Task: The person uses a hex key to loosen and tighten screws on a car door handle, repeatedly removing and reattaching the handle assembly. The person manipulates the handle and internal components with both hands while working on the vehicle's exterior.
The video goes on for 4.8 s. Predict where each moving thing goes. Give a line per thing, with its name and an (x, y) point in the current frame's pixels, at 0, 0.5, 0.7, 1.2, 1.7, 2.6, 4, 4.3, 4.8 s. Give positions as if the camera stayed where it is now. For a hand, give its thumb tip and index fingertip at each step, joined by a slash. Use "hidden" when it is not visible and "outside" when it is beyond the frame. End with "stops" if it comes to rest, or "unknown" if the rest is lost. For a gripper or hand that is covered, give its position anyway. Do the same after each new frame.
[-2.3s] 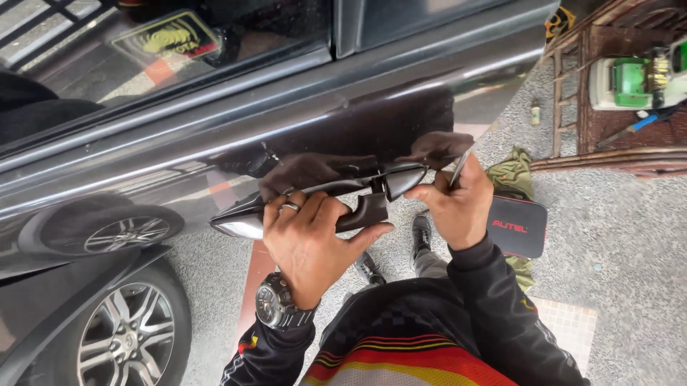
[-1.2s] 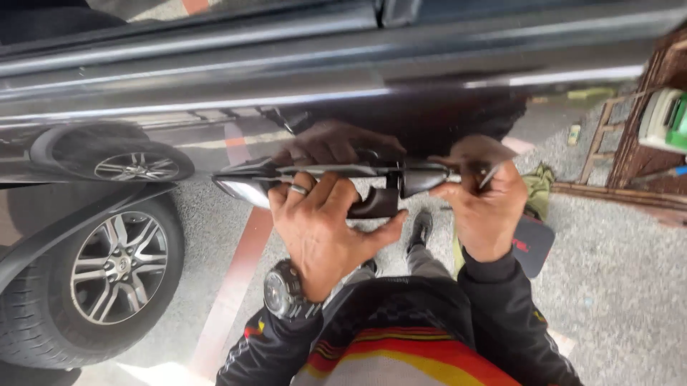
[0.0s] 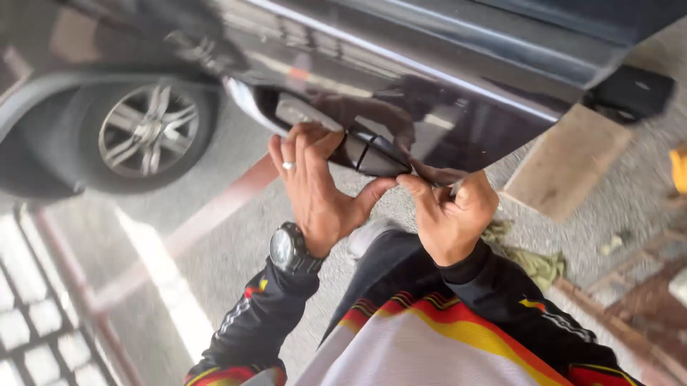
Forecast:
silver hex key: (455, 192) (459, 191) (468, 181) (459, 207) (511, 201) (485, 138) (463, 151) (468, 149) (462, 145)
dark car door handle: (292, 124) (322, 137) stops
lock cylinder with dark cap: (383, 160) (377, 155) (379, 149) (366, 172) hidden hidden hidden (369, 162) (379, 158)
dark gray car door: (386, 70) (392, 90) (400, 59) (382, 81) (393, 111) (444, 134) stops
left hand: (395, 180)/(336, 137) (403, 165)/(381, 177) (381, 159)/(382, 169) (365, 165)/(383, 212) (355, 183)/(389, 217) (381, 169)/(418, 179) (371, 170)/(425, 179) (379, 163)/(422, 200) (390, 161)/(417, 202)
right hand: (403, 175)/(429, 174) (434, 213)/(445, 185) (450, 200)/(453, 179) (433, 194)/(439, 196) (501, 221)/(477, 205) (502, 123)/(506, 124) (488, 130)/(503, 143) (476, 129)/(501, 140) (489, 122)/(499, 133)

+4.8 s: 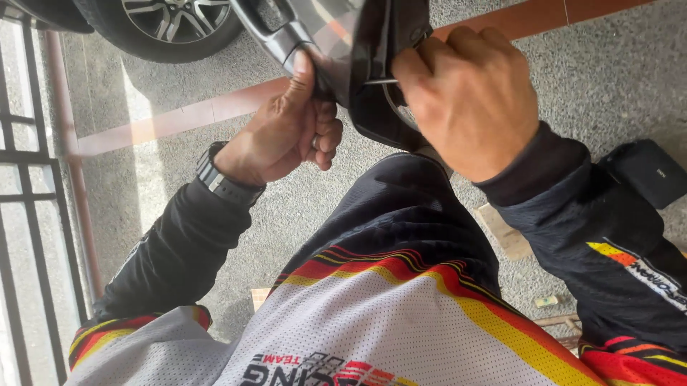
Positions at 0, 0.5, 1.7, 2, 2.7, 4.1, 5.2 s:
silver hex key: (383, 81) (397, 79) hidden hidden hidden (337, 143) (291, 116)
dark car door handle: (253, 21) (253, 21) outside (260, 2) (266, 20) outside outside
lock cylinder with dark cap: (292, 51) (304, 66) (313, 71) (325, 66) (323, 69) (311, 78) (297, 77)
dark gray car door: (349, 43) (349, 43) (349, 43) (349, 43) (349, 43) outside outside
left hand: (300, 58)/(322, 122) (306, 75)/(318, 124) (315, 109)/(292, 28) (330, 93)/(302, 41) (331, 99)/(296, 40) (250, 70)/(248, 32) (240, 70)/(239, 28)
right hand: (420, 69)/(422, 83) (400, 80)/(414, 75) (436, 60)/(411, 45) (438, 64)/(444, 77) (418, 68)/(410, 58) (311, 119)/(315, 99) (300, 62)/(291, 93)

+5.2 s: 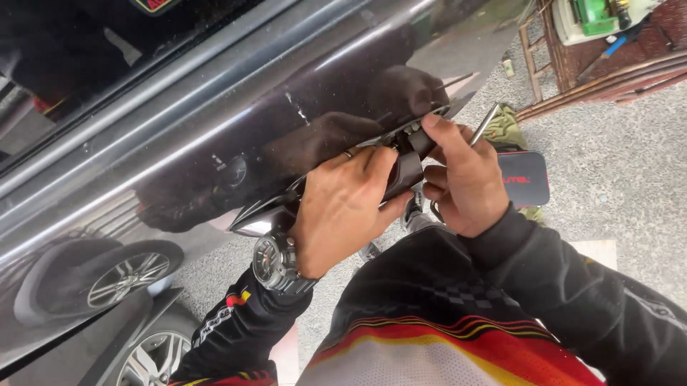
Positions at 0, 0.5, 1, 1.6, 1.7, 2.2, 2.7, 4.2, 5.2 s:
silver hex key: (482, 127) (490, 147) (480, 148) (463, 134) (470, 131) (474, 117) (477, 127) (476, 124) (523, 157)
dark car door handle: (331, 198) (331, 199) (344, 193) (336, 194) (335, 195) (328, 203) (332, 197) (333, 197) (336, 187)
lock cylinder with dark cap: (428, 134) (433, 144) (424, 144) (423, 142) (426, 141) (429, 135) (432, 131) (432, 132) (465, 157)
left hand: (410, 191)/(385, 173) (410, 192)/(388, 171) (409, 184)/(393, 160) (408, 183)/(393, 162) (408, 182)/(393, 165) (404, 197)/(389, 164) (401, 201)/(395, 162) (399, 197)/(394, 161) (388, 189)/(388, 156)
right hand: (430, 116)/(444, 140) (430, 146)/(435, 148) (425, 148)/(430, 158) (425, 139)/(426, 170) (426, 136)/(426, 166) (435, 121)/(458, 158) (438, 124)/(443, 161) (431, 124)/(442, 149) (487, 156)/(476, 161)

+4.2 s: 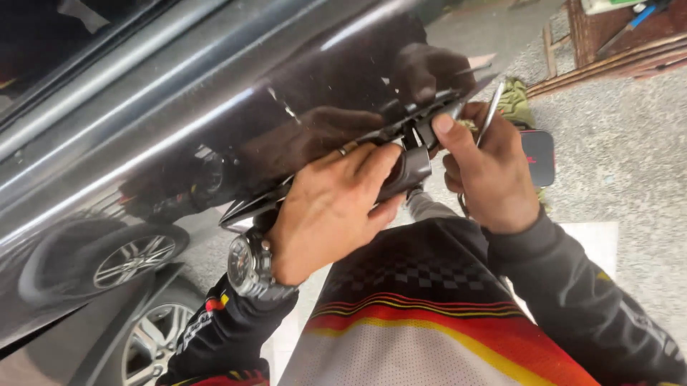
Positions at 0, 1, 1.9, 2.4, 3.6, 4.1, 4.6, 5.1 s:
silver hex key: (488, 116) (538, 154) (539, 158) (530, 183) (497, 177) (487, 162) (477, 148) (468, 135)
dark car door handle: (328, 193) (331, 183) (337, 185) (336, 188) (346, 163) (342, 169) (339, 176) (335, 184)
lock cylinder with dark cap: (438, 122) (477, 154) (476, 159) (467, 174) (455, 166) (447, 150) (440, 133) (432, 117)
left hand: (399, 194)/(395, 155) (388, 185)/(388, 151) (384, 181)/(385, 152) (389, 181)/(391, 153) (376, 162)/(341, 167) unknown
right hand: (438, 115)/(449, 141) (499, 153)/(485, 155) (501, 159)/(493, 160) (486, 181)/(471, 171) (456, 186)/(466, 146) unknown

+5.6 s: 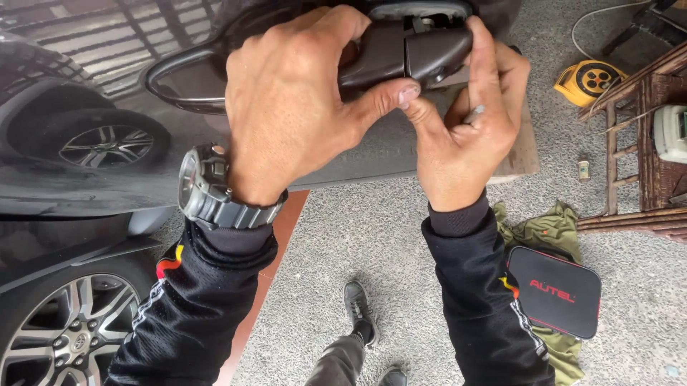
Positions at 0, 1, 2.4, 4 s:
left hand: (413, 83)/(356, 52) (424, 88)/(353, 42) (401, 94)/(353, 37) (401, 104)/(353, 45)
right hand: (406, 90)/(478, 23) (422, 87)/(463, 22) (435, 60)/outside (446, 63)/(463, 20)

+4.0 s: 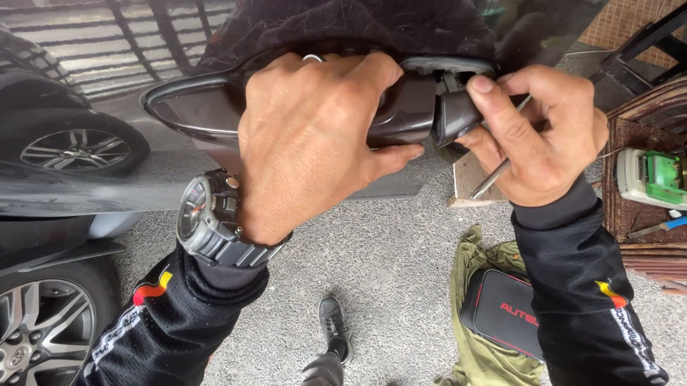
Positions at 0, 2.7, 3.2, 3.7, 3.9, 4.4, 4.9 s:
silver hex key: (494, 177) hidden hidden (481, 174) (473, 183) (505, 172) (531, 158)
dark car door handle: (292, 105) (382, 124) (342, 115) (293, 104) (296, 104) (269, 118) (281, 126)
lock cylinder with dark cap: (462, 114) hidden hidden (467, 93) (471, 88) (448, 98) (465, 91)
left hand: (413, 151)/(374, 92) (412, 148)/(331, 130) unknown

